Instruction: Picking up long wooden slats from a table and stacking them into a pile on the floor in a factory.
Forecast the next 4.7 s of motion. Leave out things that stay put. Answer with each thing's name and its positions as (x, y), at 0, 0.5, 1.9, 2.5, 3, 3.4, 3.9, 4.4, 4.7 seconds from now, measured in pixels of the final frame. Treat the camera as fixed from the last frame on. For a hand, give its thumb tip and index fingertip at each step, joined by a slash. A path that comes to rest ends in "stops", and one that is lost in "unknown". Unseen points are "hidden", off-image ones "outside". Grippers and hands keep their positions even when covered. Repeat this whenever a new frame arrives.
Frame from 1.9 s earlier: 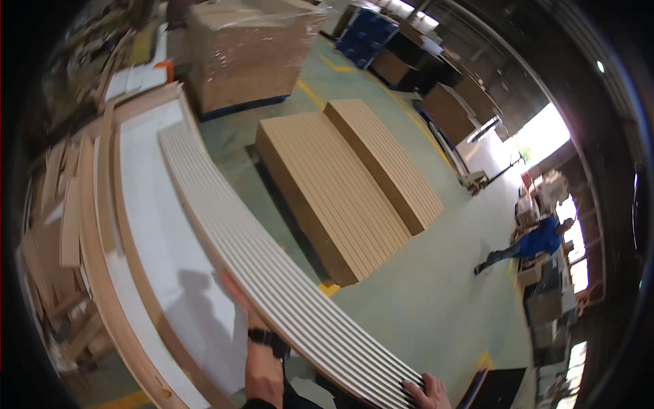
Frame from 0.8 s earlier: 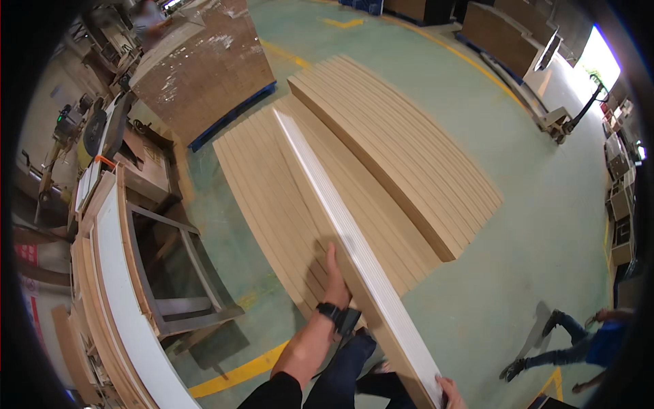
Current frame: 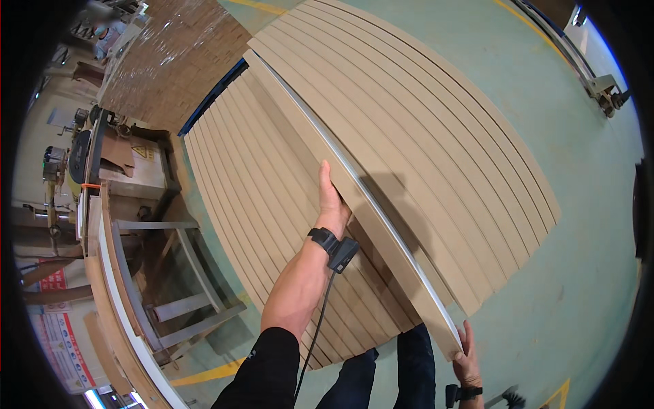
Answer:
bundle of long wooden slats: (360, 196) (360, 185) (393, 251) (412, 251) hidden hidden hidden hidden hidden
left hand: (324, 160)/(347, 159) (332, 149)/(346, 152) (345, 187)/(353, 189) (382, 222)/(387, 221) (382, 257)/(395, 256) (338, 408)/outside outside outside outside
right hand: (456, 356)/(468, 319) (467, 335)/(467, 309) (471, 306)/(458, 296) (473, 305)/(467, 293) (499, 321)/(491, 313) (492, 355)/(493, 355) outside outside outside

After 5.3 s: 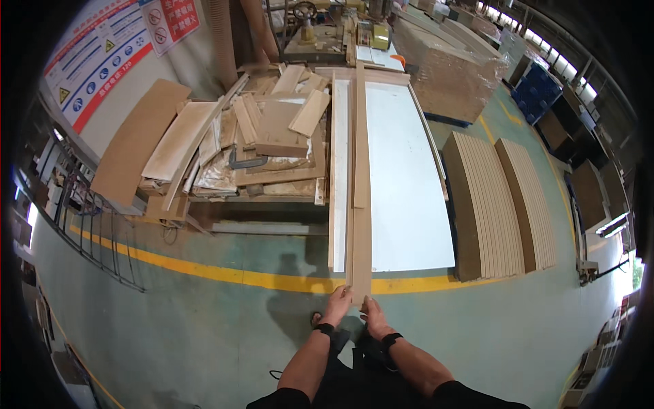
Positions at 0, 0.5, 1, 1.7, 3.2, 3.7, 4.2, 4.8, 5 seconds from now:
bundle of long wooden slats: (360, 179) (361, 180) (363, 180) (362, 177) (362, 175) (360, 176) (377, 197) (429, 185) (429, 180)
left hand: (349, 287)/(344, 285) (355, 285)/(355, 288) (348, 282)/(354, 289) (354, 284)/(360, 287) (343, 287)/(353, 292) (345, 287)/(351, 289) (385, 249)/(388, 249) (444, 221)/(430, 216) (442, 217)/(430, 212)
right hand: (370, 300)/(366, 299) (359, 300)/(363, 303) (370, 306)/(365, 302) (363, 287)/(374, 281) (359, 285)/(367, 279) (356, 286)/(364, 279) (398, 330)/(399, 320) (442, 299)/(426, 298) (444, 291)/(427, 291)

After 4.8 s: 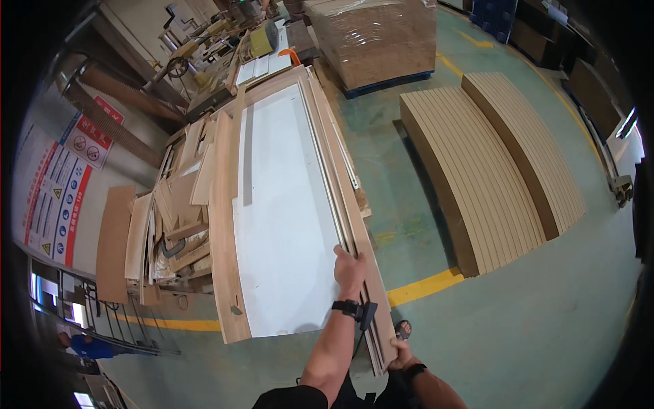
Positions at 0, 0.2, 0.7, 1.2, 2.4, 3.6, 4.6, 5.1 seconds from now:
bundle of long wooden slats: (342, 204) (344, 195) (326, 195) (317, 188) (319, 186) (326, 175) (333, 177) (341, 211)
left hand: (366, 253)/(347, 250) (361, 248)/(346, 245) (350, 248)/(346, 247) (355, 240)/(352, 245) (360, 253)/(348, 251) (354, 223)/(345, 216) (337, 184)/(333, 180) (369, 316)/(369, 320)
right hand: (395, 343)/(378, 340) (396, 333)/(379, 332) (372, 320)/(397, 295) (385, 316)/(396, 293) (425, 332)/(411, 334) (420, 320)/(398, 313) (406, 323)/(394, 315) (392, 326)/(390, 319)

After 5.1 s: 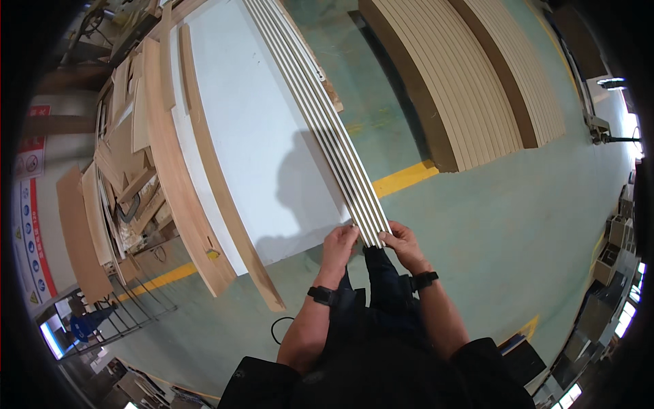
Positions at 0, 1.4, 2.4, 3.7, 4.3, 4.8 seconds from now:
bundle of long wooden slats: (319, 112) (281, 104) (281, 104) (312, 96) (284, 79) (295, 83)
long wooden slat: (175, 115) (175, 115) (196, 161) (286, 106) hidden hidden
long wooden slat: (212, 169) (212, 169) (212, 169) (212, 169) (212, 169) (220, 131)
left hand: (356, 227)/(355, 230) (350, 257)/(357, 260) (268, 275)/(274, 273) (311, 133)/(304, 148) (289, 149)/(274, 149) (270, 181)/(259, 180)
right hand: (384, 236)/(379, 227) (405, 222)/(405, 214) (300, 298)/(300, 294) (391, 230)/(370, 221) (413, 223)/(397, 214) (426, 228)/(428, 222)

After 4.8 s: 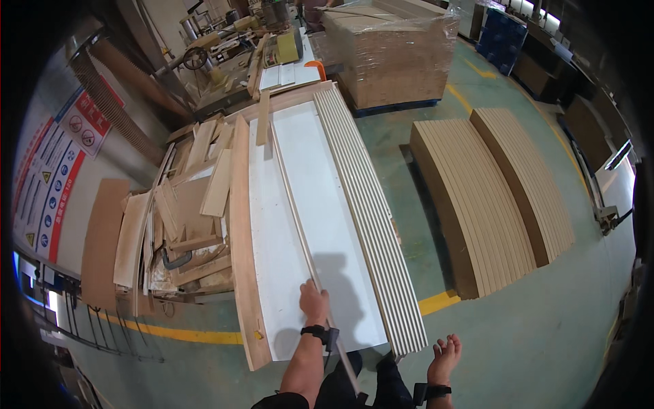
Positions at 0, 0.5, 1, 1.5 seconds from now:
bundle of long wooden slats: (370, 210) (370, 210) (383, 243) (378, 228)
long wooden slat: (300, 235) (353, 222) (362, 247) (356, 234)
left hand: (327, 289)/(317, 286) (363, 241)/(357, 245) stops
right hand: (452, 340)/(454, 336) (444, 350)/(440, 346) (425, 348)/(416, 338) (421, 340)/(442, 331)

